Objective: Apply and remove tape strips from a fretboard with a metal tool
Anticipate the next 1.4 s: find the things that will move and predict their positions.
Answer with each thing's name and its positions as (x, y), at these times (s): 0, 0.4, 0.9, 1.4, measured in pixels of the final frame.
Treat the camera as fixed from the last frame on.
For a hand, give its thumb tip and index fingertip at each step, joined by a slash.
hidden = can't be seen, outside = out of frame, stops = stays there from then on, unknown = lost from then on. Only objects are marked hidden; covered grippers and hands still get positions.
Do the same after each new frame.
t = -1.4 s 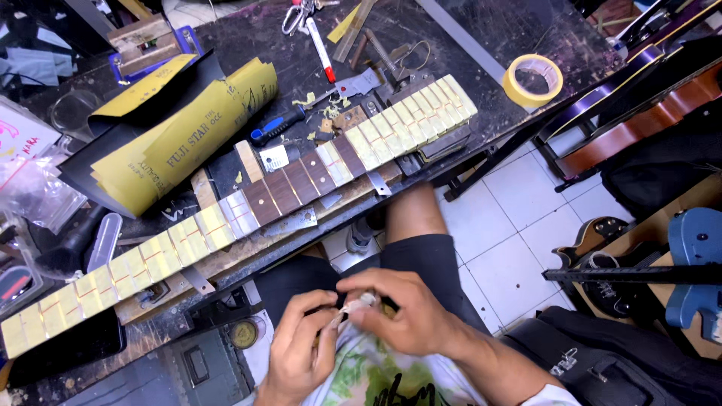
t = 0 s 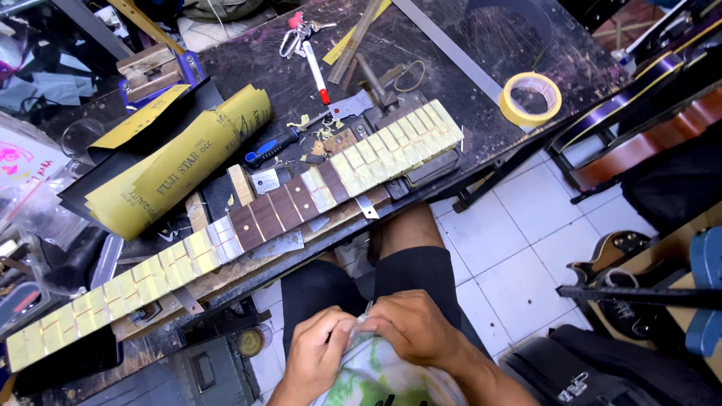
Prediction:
small crumpled piece of tape: (360, 323) (350, 309) (338, 335) (328, 333)
left hand: (349, 319)/(355, 335) (342, 317)/(346, 320) (337, 321)/(344, 346) (325, 330)/(334, 347)
right hand: (368, 320)/(373, 325) (356, 304)/(355, 313) (340, 314)/(347, 319) (328, 336)/(328, 323)

